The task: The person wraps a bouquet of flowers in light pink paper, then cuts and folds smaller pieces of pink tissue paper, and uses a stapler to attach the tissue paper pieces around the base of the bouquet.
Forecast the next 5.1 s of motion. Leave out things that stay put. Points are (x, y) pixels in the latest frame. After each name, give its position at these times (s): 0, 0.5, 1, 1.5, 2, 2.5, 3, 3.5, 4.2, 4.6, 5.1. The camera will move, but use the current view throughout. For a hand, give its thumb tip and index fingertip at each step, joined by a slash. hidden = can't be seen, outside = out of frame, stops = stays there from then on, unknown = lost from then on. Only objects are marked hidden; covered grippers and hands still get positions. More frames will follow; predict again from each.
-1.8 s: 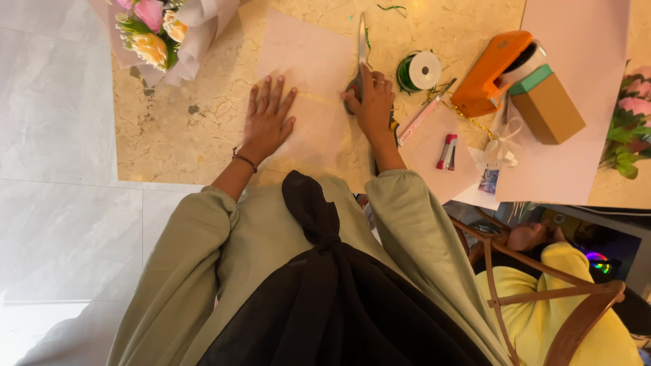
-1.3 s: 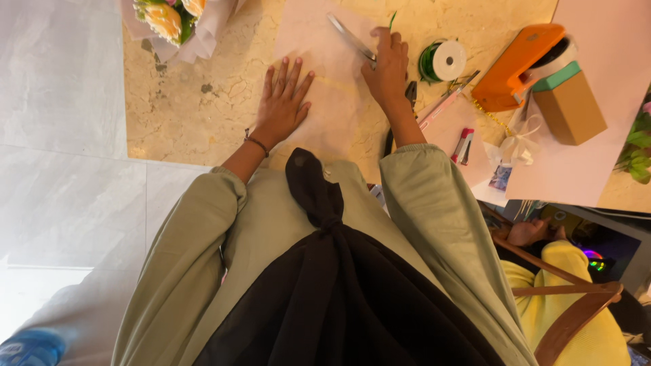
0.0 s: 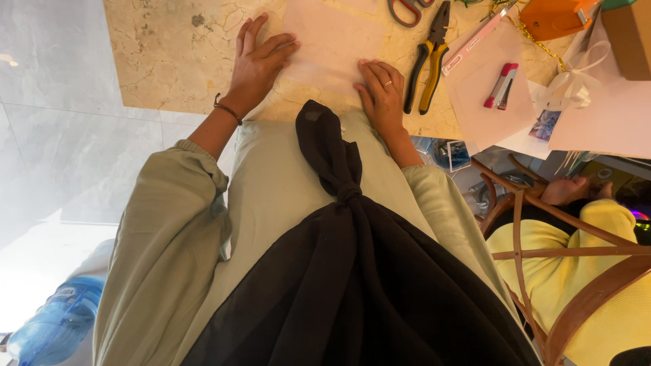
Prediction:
left hand: (294, 59)/(304, 46) (294, 56)/(300, 51) (291, 54)/(299, 52) (283, 54)/(297, 60) (280, 56)/(297, 57) (279, 57)/(294, 62) (278, 71)/(290, 71) (297, 59)/(291, 62) (293, 57)/(303, 39) (295, 57)/(300, 45) (298, 60)/(303, 40)
right hand: (354, 82)/(358, 62) (359, 79)/(358, 66) (364, 78)/(358, 70) (364, 82)/(355, 78) (367, 84)/(356, 79) (369, 85)/(355, 86) (368, 87)/(354, 85) (358, 81)/(360, 86) (357, 78)/(357, 62) (359, 81)/(359, 68) (360, 81)/(359, 68)

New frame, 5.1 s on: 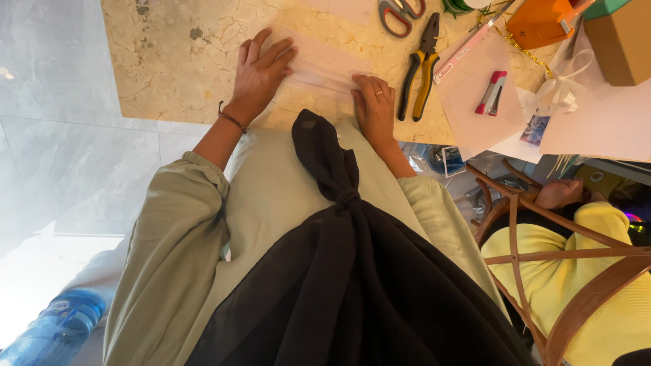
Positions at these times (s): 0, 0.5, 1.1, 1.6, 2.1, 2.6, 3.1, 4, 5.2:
small pink tissue paper piece: (322, 67) (322, 67) (319, 66) (320, 67) (323, 67) (325, 65) (322, 66) (306, 77) (280, 57)
left hand: (294, 70)/(299, 52) (293, 64)/(293, 59) (289, 63)/(286, 60) (286, 61)/(287, 58) (274, 65)/(290, 71) (312, 97)/(315, 64) (326, 110)/(313, 64) (332, 117)/(317, 63) (303, 28)/(291, 14)
right hand: (354, 90)/(353, 77) (356, 88)/(354, 75) (361, 89)/(352, 85) (360, 89)/(353, 85) (360, 90)/(355, 84) (355, 87)/(353, 81) (353, 87)/(352, 80) (269, 60)/(256, 60) (292, 9)/(312, 2)

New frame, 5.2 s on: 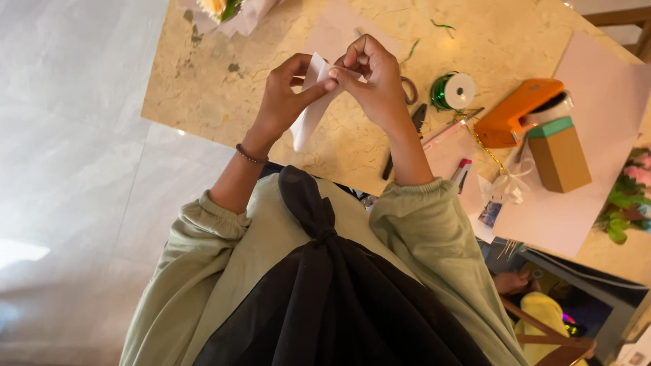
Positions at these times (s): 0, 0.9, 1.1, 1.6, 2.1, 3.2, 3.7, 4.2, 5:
small pink tissue paper piece: (313, 104) (390, 135) (392, 136) (387, 139) (385, 141) (373, 98) (364, 67) (402, 99) (435, 145)
small pink stapler: (461, 175) (461, 175) (461, 175) (461, 175) (461, 175) hidden (463, 170) (469, 137) (491, 177)
left hand: (336, 88)/(328, 77) (418, 128)/(408, 120) (427, 127)/(419, 118) (427, 132)/(416, 124) (423, 130)/(408, 125) (405, 88)/(389, 90) (400, 49)/(369, 56) (452, 101)/(398, 90) (432, 160)/(403, 145)
right hand: (333, 74)/(349, 73) (441, 123)/(442, 112) (441, 119)/(444, 109) (432, 123)/(432, 119) (432, 123)/(433, 124) (479, 85)/(469, 96) (457, 167)/(467, 170) (455, 141)/(462, 112) (459, 193)/(465, 156)

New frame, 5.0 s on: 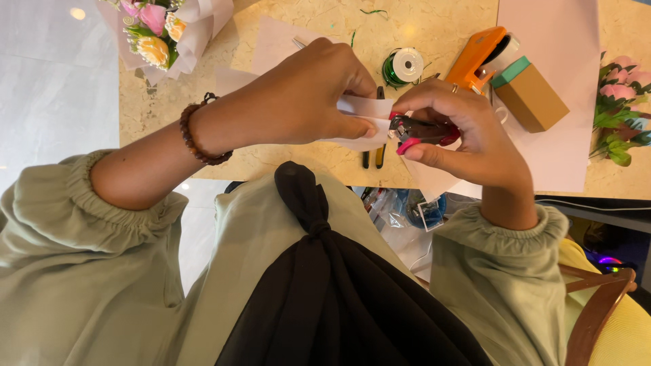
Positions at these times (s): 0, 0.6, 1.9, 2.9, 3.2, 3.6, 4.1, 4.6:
small pink tissue paper piece: (361, 120) (365, 111) (286, 122) (287, 141) (288, 141) (285, 140) (287, 147) (280, 140)
small pink stapler: (422, 133) (405, 132) (345, 144) (322, 132) (320, 131) (319, 129) (319, 126) (319, 123)
left hand: (367, 134)/(330, 127) (362, 127)/(355, 114) (302, 124)/(297, 121) (311, 136)/(311, 129) (314, 142)/(313, 134) (308, 142)/(306, 138) (311, 144)/(309, 141) (295, 128)/(295, 123)
right hand: (400, 157)/(396, 122) (380, 163)/(388, 129) (337, 147)/(341, 143) (304, 140)/(308, 129) (304, 141)/(307, 136) (298, 145)/(303, 137) (301, 137)/(311, 136) (323, 125)/(322, 121)

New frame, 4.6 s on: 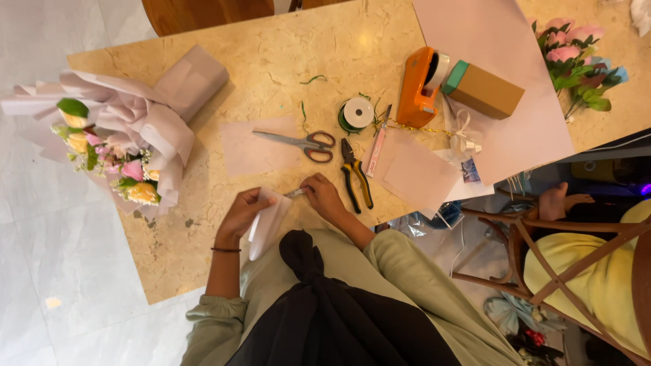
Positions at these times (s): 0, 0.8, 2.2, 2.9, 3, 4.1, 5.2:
small pink tissue paper piece: (267, 222) (253, 214) (254, 221) (254, 221) (254, 222) stops
small pink stapler: (296, 193) (285, 188) stops
left hand: (277, 205)/(275, 201) (251, 188)/(249, 185) (259, 196)/(259, 191) (258, 195)/(259, 190) (258, 195)/(259, 190) (254, 193)/(253, 190) (252, 197)/(253, 192)
right hand: (301, 193)/(299, 190) (301, 183)/(298, 177) (286, 193)/(300, 186) (263, 197)/(289, 186) (266, 197)/(290, 187) (315, 169)/(312, 162) (382, 182)/(385, 176)

